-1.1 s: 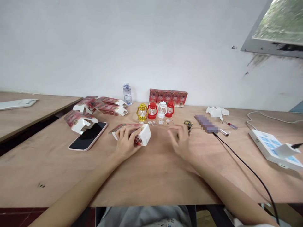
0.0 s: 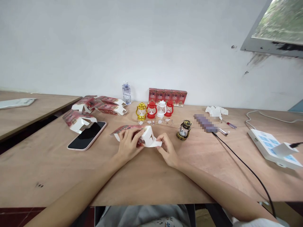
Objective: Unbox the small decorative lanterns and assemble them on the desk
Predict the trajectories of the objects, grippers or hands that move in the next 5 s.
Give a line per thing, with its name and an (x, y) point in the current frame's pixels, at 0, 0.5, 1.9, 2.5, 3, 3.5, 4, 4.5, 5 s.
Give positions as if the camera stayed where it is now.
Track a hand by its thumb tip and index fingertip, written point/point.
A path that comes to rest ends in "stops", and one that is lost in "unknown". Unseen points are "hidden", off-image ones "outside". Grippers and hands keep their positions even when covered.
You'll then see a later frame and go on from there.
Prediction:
red printed lantern box: (134, 135) (131, 132) (97, 110) (96, 113) stops
bronze mini lantern: (184, 130) (184, 130) (185, 128) (168, 132) (151, 137) (151, 137) (149, 138) (148, 140) (147, 140)
left hand: (143, 141)/(146, 131) (142, 141)/(149, 136) (102, 111)/(113, 105) (154, 147)/(151, 131) (150, 143)/(147, 134) (148, 144)/(149, 135) (142, 133)/(142, 132) stops
right hand: (156, 146)/(156, 142) (156, 143)/(152, 145) (172, 132)/(172, 125) (169, 129)/(173, 122) (156, 142)/(158, 137) (157, 141)/(158, 142) (162, 134)/(162, 136) (159, 141)/(161, 142) (159, 140)/(161, 142)

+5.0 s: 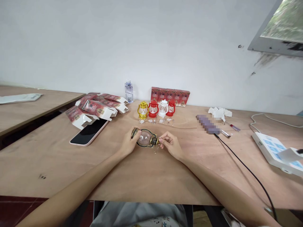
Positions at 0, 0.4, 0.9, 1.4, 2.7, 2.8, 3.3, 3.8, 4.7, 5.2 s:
bronze mini lantern: (146, 138) (134, 129) (141, 136) (138, 137) (139, 140) (139, 140) (138, 140) stops
thin wire lantern handle: (157, 148) (187, 125) (180, 122) stops
left hand: (141, 131)/(141, 132) (137, 126)/(128, 118) (146, 139)/(149, 133) (142, 138)/(145, 132) (145, 139)/(147, 134) (145, 139)/(147, 134) (146, 140)/(147, 135) (145, 139)/(148, 134) (146, 139)/(147, 134) (144, 137)/(147, 133)
right hand: (159, 139)/(161, 141) (186, 119)/(185, 123) (179, 124)/(178, 124) (152, 137)/(151, 137) (149, 142)/(145, 144) (148, 143)/(145, 144) (149, 143)/(145, 145) (149, 145)/(144, 145) (149, 143)/(145, 144) (149, 143)/(147, 145)

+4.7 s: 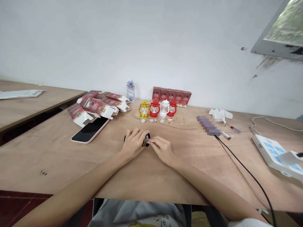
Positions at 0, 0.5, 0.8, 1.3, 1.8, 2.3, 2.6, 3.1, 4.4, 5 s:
bronze mini lantern: (139, 139) (138, 138) (138, 136) (137, 134) (137, 132) (138, 132) (139, 132) (139, 133) (141, 140) (141, 141)
small white battery cover: hidden (148, 150) (148, 150) (148, 150) (148, 150) (147, 150) (147, 149) (181, 121) hidden hidden
left hand: (147, 138)/(148, 133) (145, 136)/(149, 132) (146, 135)/(146, 130) (142, 135)/(144, 127) (142, 134)/(142, 127) (143, 133)/(141, 131) (144, 134)/(142, 132) (145, 135)/(144, 133) (148, 139)/(152, 134) (150, 139)/(152, 134)
right hand: (150, 142)/(146, 143) (150, 142)/(148, 144) (152, 140)/(150, 141) (179, 118)/(182, 115) (162, 132)/(164, 133) (146, 150)/(149, 149) (146, 150)/(149, 149) (182, 118)/(182, 119) (151, 140)/(149, 142) (153, 140)/(150, 142)

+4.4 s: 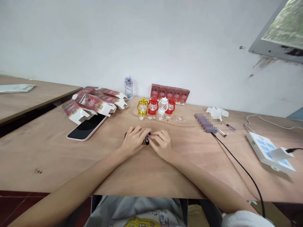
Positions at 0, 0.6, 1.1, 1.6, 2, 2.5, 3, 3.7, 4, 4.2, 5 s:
left hand: (147, 136)/(150, 131) (149, 137)/(151, 131) (147, 137)/(151, 132) (150, 139)/(151, 133) (148, 139)/(154, 128) (147, 138)/(153, 128) (149, 138)/(153, 129) (147, 141)/(148, 125) (147, 146)/(149, 127) (147, 152)/(150, 131) (148, 152)/(149, 136)
right hand: (149, 138)/(148, 139) (152, 138)/(149, 139) (151, 138)/(148, 139) (151, 140)/(150, 141) (153, 136)/(151, 138) (151, 137)/(149, 139) (151, 136)/(151, 140) (151, 142)/(149, 136) (150, 143)/(149, 140) (147, 148)/(149, 141) (146, 149)/(150, 144)

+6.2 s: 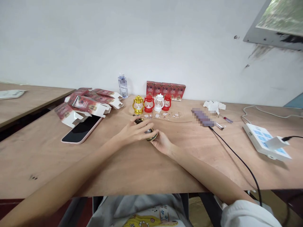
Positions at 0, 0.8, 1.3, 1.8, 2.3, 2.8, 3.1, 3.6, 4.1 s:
bronze mini lantern: (146, 129) (130, 118) (131, 121) stops
small silver button batteries: hidden (151, 154) (151, 155) (149, 152) (148, 153) (164, 122) (176, 114) (174, 115) (174, 116)
left hand: (146, 131)/(157, 133) (135, 121)/(131, 112) (136, 123)/(133, 114) (137, 124)/(134, 115) stops
right hand: (153, 131)/(151, 130) (151, 132)/(154, 132) (150, 156)/(153, 154) (147, 156)/(147, 150) (147, 154)/(148, 152) (163, 124)/(164, 125) (176, 113)/(178, 114) (175, 113)/(176, 113) (175, 114)/(175, 114)

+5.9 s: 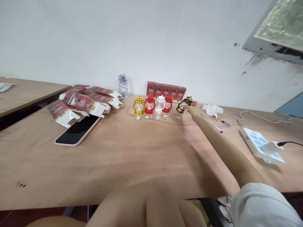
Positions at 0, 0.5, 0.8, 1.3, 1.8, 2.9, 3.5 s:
bronze mini lantern: (185, 105) (177, 105) stops
red printed lantern box: (151, 90) (151, 90) (151, 90) (151, 91) (159, 89) (145, 133) (143, 133)
right hand: (182, 106)/(190, 103) (178, 107)/(182, 100) (167, 94)/(164, 86) (145, 93)/(149, 84) (162, 95)/(173, 83) (158, 140)/(161, 124) (163, 136)/(159, 133)

